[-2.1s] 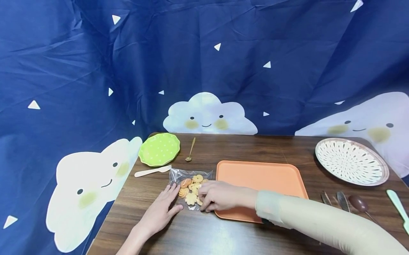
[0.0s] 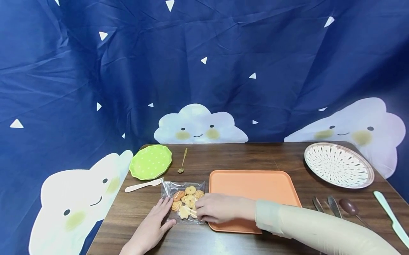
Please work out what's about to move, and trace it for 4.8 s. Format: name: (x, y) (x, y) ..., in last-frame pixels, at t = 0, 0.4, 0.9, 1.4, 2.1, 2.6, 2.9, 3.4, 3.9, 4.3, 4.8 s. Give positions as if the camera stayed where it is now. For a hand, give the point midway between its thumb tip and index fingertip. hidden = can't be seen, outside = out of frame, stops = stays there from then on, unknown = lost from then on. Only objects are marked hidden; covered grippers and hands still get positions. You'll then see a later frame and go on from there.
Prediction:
right hand: (205, 220) (203, 221) (204, 222) (204, 222) (211, 218) (201, 214) (203, 217) (203, 214) (207, 209) (202, 203) (203, 204)

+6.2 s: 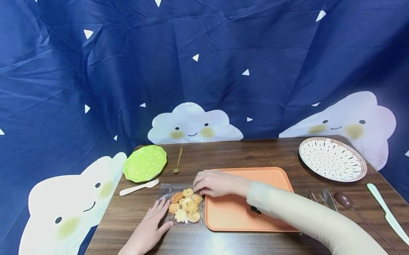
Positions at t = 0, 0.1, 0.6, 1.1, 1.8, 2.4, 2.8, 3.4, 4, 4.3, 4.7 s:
right hand: (201, 193) (201, 194) (200, 197) (201, 196) (210, 195) (203, 192) (206, 191) (206, 191) (203, 208) stops

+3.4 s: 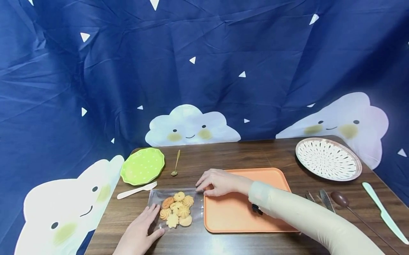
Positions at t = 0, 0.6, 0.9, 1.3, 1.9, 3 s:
left hand: (168, 217) (174, 207) (178, 206) (177, 207) (173, 205) (173, 207)
right hand: (205, 193) (202, 210) stops

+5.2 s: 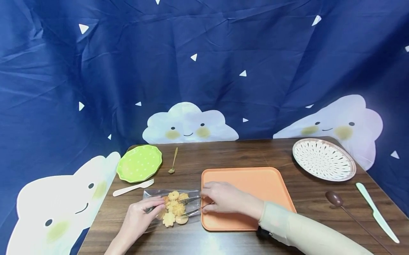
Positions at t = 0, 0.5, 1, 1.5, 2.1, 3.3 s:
metal tongs: (199, 204) (197, 204) (195, 206) (199, 204) (199, 206) (228, 182)
yellow flower-shaped cookie: (180, 209) (180, 209) (178, 208) (184, 205) (188, 207) (214, 183)
right hand: (207, 205) (206, 207) (205, 210) (209, 208) (208, 209) (232, 186)

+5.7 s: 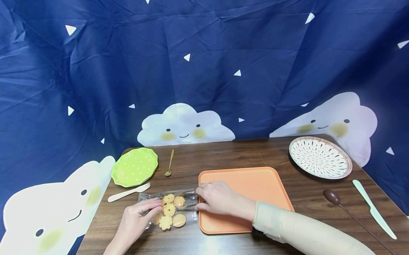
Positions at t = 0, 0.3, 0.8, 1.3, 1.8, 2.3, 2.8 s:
metal tongs: (194, 199) (194, 199) (193, 199) (198, 200) (229, 190) (247, 185) (247, 185)
golden ridged swirl cookie: (179, 201) (179, 201) (179, 202) (183, 204) (211, 190) (230, 184) (230, 185)
right hand: (203, 203) (203, 202) (202, 202) (206, 203) (234, 193) (254, 189) (254, 189)

